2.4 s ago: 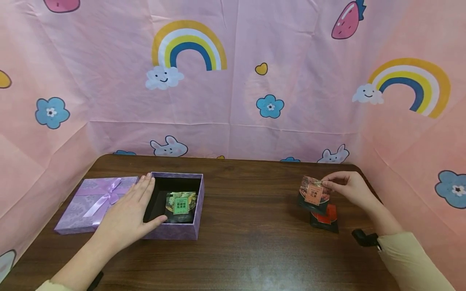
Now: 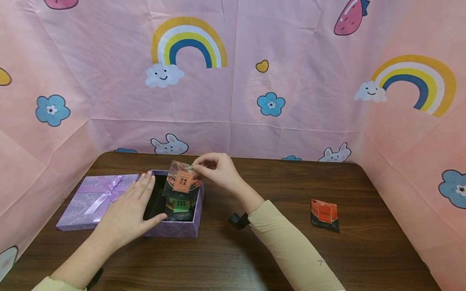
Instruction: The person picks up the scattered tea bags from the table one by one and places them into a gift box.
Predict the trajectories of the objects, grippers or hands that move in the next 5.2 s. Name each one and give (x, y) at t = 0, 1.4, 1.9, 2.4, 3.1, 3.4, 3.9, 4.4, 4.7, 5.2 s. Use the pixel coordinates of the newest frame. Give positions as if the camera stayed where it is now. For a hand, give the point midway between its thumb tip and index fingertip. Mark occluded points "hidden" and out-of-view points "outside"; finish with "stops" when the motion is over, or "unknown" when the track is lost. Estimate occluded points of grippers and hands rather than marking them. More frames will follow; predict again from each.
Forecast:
brown tea bag with peach label: (183, 182) (179, 204) stops
right hand: (186, 167) (179, 189) (183, 182) (202, 172) (248, 163) (269, 163) (299, 168) (317, 179) (324, 186) (324, 197)

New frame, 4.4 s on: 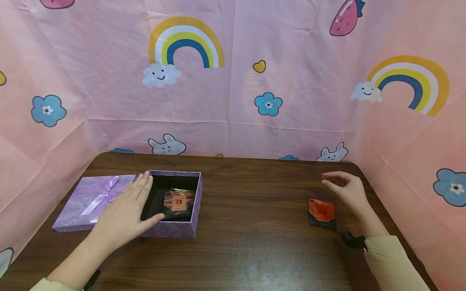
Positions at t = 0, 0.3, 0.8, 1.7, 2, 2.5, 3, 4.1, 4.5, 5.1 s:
red-orange and black tea bag: (322, 214) (322, 214) (322, 214) (322, 212) (321, 212) (320, 212) (322, 209) (290, 182) (267, 176) (239, 172)
right hand: (315, 179) (321, 185) (321, 197) (316, 207) (316, 209) (315, 211) (316, 203) (288, 172) (265, 165) (237, 158)

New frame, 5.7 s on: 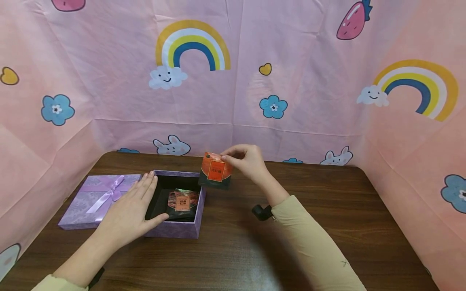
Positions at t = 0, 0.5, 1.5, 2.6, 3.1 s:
red-orange and black tea bag: (216, 171) (193, 175) (183, 194) (184, 206) (184, 206)
right hand: (214, 157) (193, 160) (181, 180) (181, 186) (198, 185)

